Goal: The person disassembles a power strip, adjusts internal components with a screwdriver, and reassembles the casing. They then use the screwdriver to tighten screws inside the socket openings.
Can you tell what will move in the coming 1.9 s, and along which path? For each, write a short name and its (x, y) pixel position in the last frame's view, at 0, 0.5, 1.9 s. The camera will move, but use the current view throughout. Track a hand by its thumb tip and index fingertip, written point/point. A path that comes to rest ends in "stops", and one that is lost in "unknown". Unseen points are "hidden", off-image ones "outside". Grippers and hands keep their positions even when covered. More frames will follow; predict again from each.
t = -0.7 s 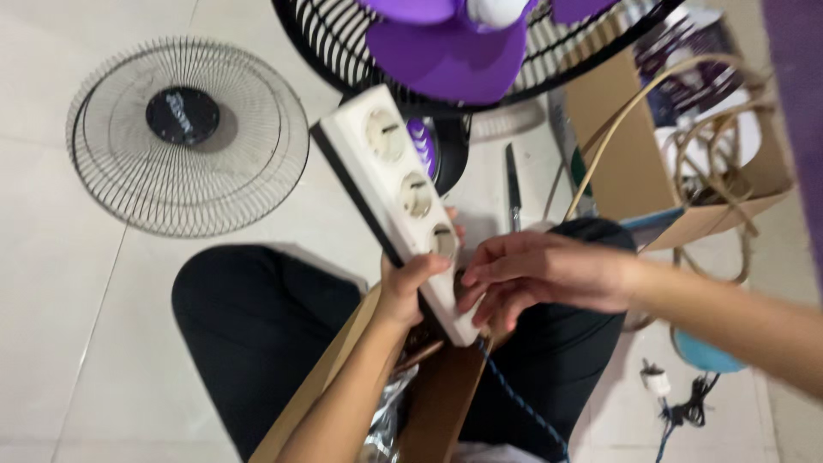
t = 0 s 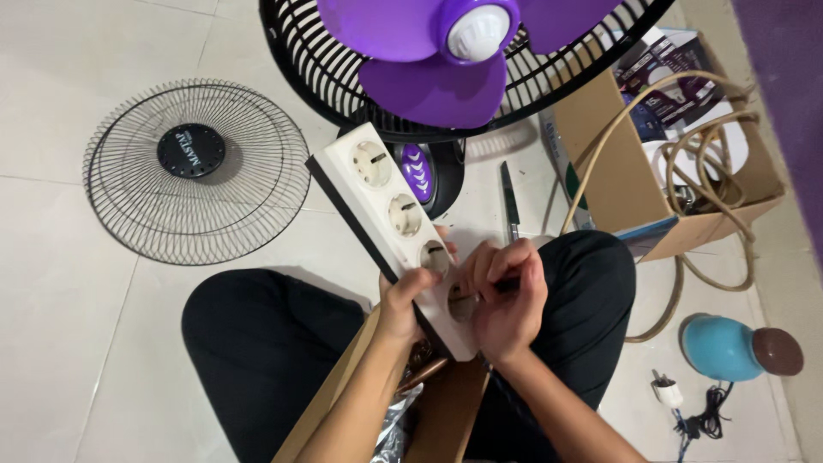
white four-socket power strip: (400, 238) (397, 236) (382, 236)
left hand: (428, 274)/(440, 231) (422, 279)/(434, 231) (407, 282)/(421, 228)
right hand: (539, 264)/(498, 280) (512, 272)/(501, 269) (521, 290)/(529, 273)

